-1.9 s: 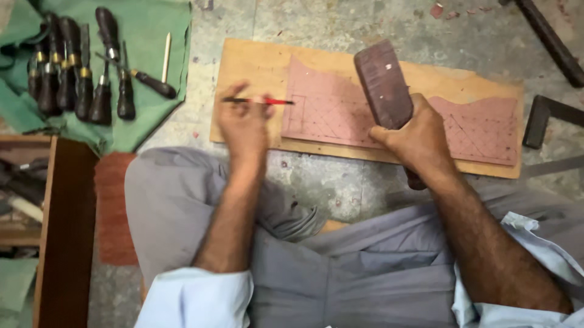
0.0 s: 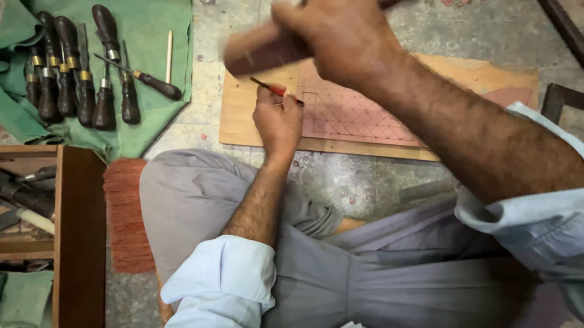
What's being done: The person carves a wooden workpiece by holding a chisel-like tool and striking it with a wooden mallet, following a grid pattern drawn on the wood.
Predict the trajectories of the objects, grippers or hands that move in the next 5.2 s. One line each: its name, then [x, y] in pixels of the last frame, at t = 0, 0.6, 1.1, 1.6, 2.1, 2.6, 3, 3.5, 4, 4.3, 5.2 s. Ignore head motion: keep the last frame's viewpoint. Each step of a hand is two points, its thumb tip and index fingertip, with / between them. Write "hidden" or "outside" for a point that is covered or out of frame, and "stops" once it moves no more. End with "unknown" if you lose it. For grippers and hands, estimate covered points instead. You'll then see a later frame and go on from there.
thin chisel with red grip: [276, 91] [281, 91] [285, 91] [282, 88] [288, 87] [285, 90] [291, 90] [293, 89] [297, 91] [290, 91] [271, 108]
dark wooden mallet: [297, 36] [283, 42] [283, 39] [276, 24] [281, 13] [283, 24] [294, 36] [298, 29] [330, 42] [389, 86] [375, 89]
left hand: [287, 93]/[280, 89] [289, 91]/[284, 89] [292, 92]/[286, 89] [292, 92]/[286, 89] [297, 90]/[291, 85] [297, 90]/[291, 88] [298, 92]/[291, 91] [300, 92]/[293, 90] [303, 95]/[297, 92] [307, 92]/[305, 90] [281, 109]/[278, 108]
right hand: [307, 50]/[285, 10] [281, 35]/[268, 14] [278, 24]/[272, 17] [285, 29]/[264, 5] [286, 27]/[275, 10] [302, 32]/[279, 8] [311, 22]/[283, 5] [314, 29]/[287, 8] [345, 42]/[314, 20] [391, 107]/[396, 62] [375, 112]/[384, 66]

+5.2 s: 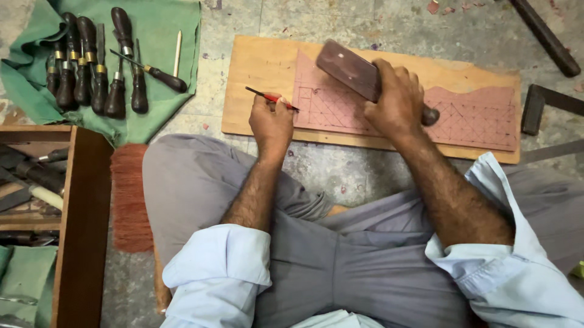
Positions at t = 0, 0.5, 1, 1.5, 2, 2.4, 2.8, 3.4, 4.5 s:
thin chisel with red grip: [272, 98] [273, 98] [276, 99] [279, 99] [279, 96] [281, 97] [284, 96] [287, 101] [295, 101]
dark wooden mallet: [370, 82] [302, 20] [282, 46] [283, 49] [275, 30] [283, 42] [276, 26] [298, 43] [309, 52]
left hand: [281, 100]/[279, 99] [283, 99]/[279, 96] [286, 99]/[280, 98] [287, 100]/[281, 98] [286, 100]/[280, 99] [291, 98]/[286, 98] [292, 100]/[285, 96] [295, 102]/[288, 102] [301, 101]/[294, 100]
right hand: [370, 105]/[378, 61] [320, 42]/outside [297, 48]/[265, 30] [289, 49]/[265, 32] [298, 44]/[272, 7] [305, 43]/[273, 22] [301, 49]/outside [314, 49]/[283, 24] [313, 50]/[290, 32]

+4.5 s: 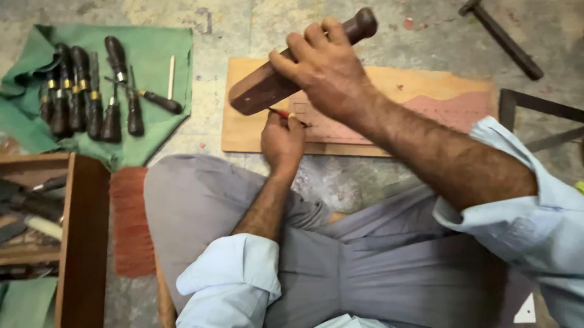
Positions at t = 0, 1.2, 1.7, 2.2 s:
thin chisel with red grip: [287, 116] [321, 119] [255, 101] [266, 101]
dark wooden mallet: [297, 68] [398, 101] [393, 108] [392, 110]
left hand: [292, 115]/[286, 115] [327, 121]/[322, 126] [259, 95]/[266, 101] [268, 96]/[272, 106]
right hand: [300, 67]/[278, 51] [395, 128]/[406, 95] [390, 134]/[403, 107] [386, 136]/[406, 109]

